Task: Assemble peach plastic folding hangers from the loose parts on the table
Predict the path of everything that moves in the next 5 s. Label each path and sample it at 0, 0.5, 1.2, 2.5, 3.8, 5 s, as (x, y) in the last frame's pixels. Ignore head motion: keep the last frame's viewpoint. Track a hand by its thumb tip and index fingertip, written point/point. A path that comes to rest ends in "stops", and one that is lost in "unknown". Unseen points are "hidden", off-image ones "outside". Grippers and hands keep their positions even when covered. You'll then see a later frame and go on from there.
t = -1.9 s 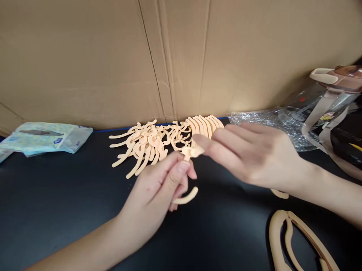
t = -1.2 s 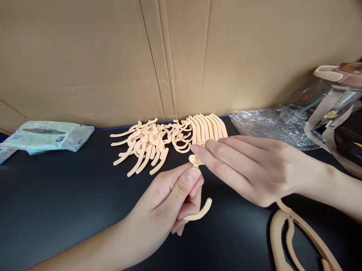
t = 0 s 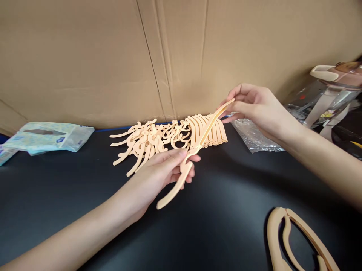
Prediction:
long peach hanger arm: (210, 124) (193, 152) (220, 144) (219, 128) stops
notched peach hanger end piece: (177, 186) (171, 183) (164, 165) hidden hidden hidden
long peach hanger arm: (273, 236) (273, 236) (273, 236) (234, 208) (232, 220) (195, 129)
notched peach hanger end piece: hidden hidden hidden (202, 207) (166, 223) hidden
peach hanger hook: (287, 239) (287, 239) (287, 239) (257, 248) (212, 236) (176, 172)
long peach hanger arm: (310, 233) (310, 233) (310, 233) (284, 236) (256, 235) (156, 184)
left hand: (187, 146)/(197, 161) (182, 150)/(180, 166) (174, 140)/(168, 154) (191, 201)/(195, 203) (177, 182)/(170, 201) (165, 154)/(171, 154)
right hand: (224, 108)/(228, 104) (208, 154)/(211, 156) (204, 125)/(206, 138) (210, 200)/(210, 189) (195, 182)/(181, 169) (208, 126)/(212, 126)

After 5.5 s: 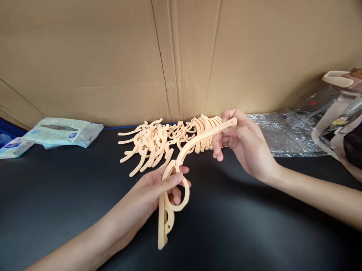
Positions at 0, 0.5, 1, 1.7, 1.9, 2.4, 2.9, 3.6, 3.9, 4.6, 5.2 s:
long peach hanger arm: (204, 135) (189, 180) (233, 161) (225, 130) stops
peach hanger hook: (186, 197) (190, 220) (190, 216) (202, 198) (190, 199) (187, 208) (198, 142) hidden hidden hidden hidden
long peach hanger arm: (162, 207) (162, 201) (176, 194) (197, 217) (196, 193) (194, 165) (229, 148) (190, 156) (193, 211) (244, 218) (234, 91)
notched peach hanger end piece: (170, 218) (157, 246) (162, 249) (219, 226) (230, 223) (270, 210) (297, 192) (172, 179) (178, 193) (181, 220) (136, 139)
left hand: (184, 170)/(187, 174) (195, 184)/(195, 200) (196, 190)/(198, 211) (190, 194)/(200, 193) (186, 191)/(194, 196) (184, 180)/(190, 202) (192, 133)/(193, 149) (180, 164)/(180, 184) (187, 176)/(190, 199) (189, 196)/(193, 216) (145, 133)/(140, 129)
right hand: (223, 127)/(226, 125) (200, 178)/(196, 172) (206, 131)/(206, 142) (206, 116)/(213, 128) (183, 206)/(210, 202) (197, 177)/(184, 161) (213, 117)/(214, 136) (201, 158)/(205, 160) (193, 178)/(203, 181) (201, 179)/(192, 174) (251, 89)/(252, 89)

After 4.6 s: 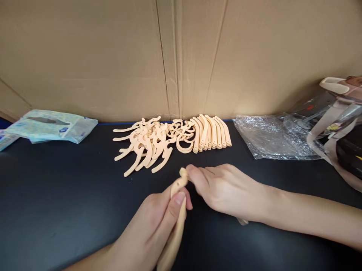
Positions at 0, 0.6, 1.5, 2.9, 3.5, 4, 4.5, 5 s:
long peach hanger arm: (242, 221) (235, 92) (224, 127) (226, 134) stops
notched peach hanger end piece: (178, 222) (133, 137) (120, 165) stops
left hand: (188, 197)/(191, 218) (143, 131)/(138, 126) (197, 219)/(210, 201) (206, 168)/(206, 147) (192, 186)/(200, 172) (188, 198)/(193, 185) (191, 205)/(193, 186) (191, 206)/(194, 187)
right hand: (200, 180)/(191, 175) (254, 90)/(255, 90) (229, 126)/(226, 124) (223, 125)/(218, 120) (221, 132)/(215, 122) (200, 202)/(192, 172) (203, 204)/(194, 172) (205, 203)/(195, 172)

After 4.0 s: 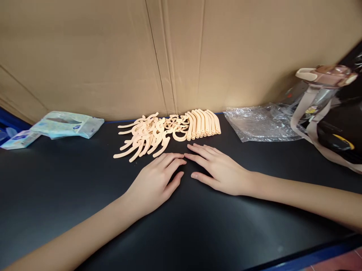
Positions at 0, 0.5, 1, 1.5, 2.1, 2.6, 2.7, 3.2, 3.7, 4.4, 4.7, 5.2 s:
notched peach hanger end piece: (162, 148) (162, 148) (162, 148) (162, 148) (162, 148) (162, 148) (162, 148) (162, 148) (166, 146) (183, 156) (186, 173) (186, 181)
left hand: (182, 172)/(187, 164) (185, 177)/(187, 165) (185, 178)/(188, 165) (184, 177)/(187, 165) (183, 176)/(185, 163) (183, 177)/(186, 164) (183, 178)/(186, 164) (167, 154)/(167, 147) (163, 154)/(164, 153) (172, 168)/(174, 167) (184, 188)/(190, 184) (178, 166)/(180, 163)
right hand: (193, 175)/(186, 155) (195, 176)/(188, 155) (196, 176)/(189, 155) (196, 177)/(188, 156) (197, 177)/(188, 157) (197, 176)/(188, 157) (197, 176)/(188, 157) (197, 176)/(188, 158) (197, 176)/(189, 157) (197, 175)/(192, 142) (197, 175)/(189, 157) (198, 175)/(187, 161)

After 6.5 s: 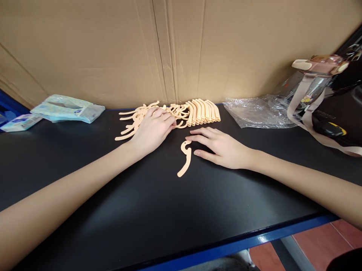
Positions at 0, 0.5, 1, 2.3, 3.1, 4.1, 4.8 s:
peach hanger hook: hidden hidden hidden (155, 107) (152, 108) (181, 164) (182, 168)
left hand: (175, 124)/(175, 127) (176, 125)/(177, 127) (170, 121)/(170, 122) (159, 109)/(155, 112) (153, 110)/(151, 101) (177, 150)/(180, 146) (177, 155)/(181, 151)

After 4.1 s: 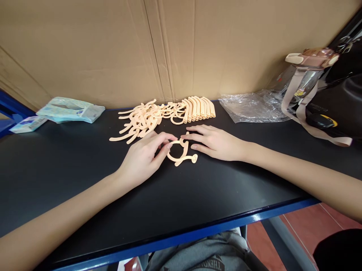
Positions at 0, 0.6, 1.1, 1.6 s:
left hand: (172, 145)/(175, 141) (172, 149)/(177, 146) (156, 138)/(158, 134) (119, 141)/(118, 137)

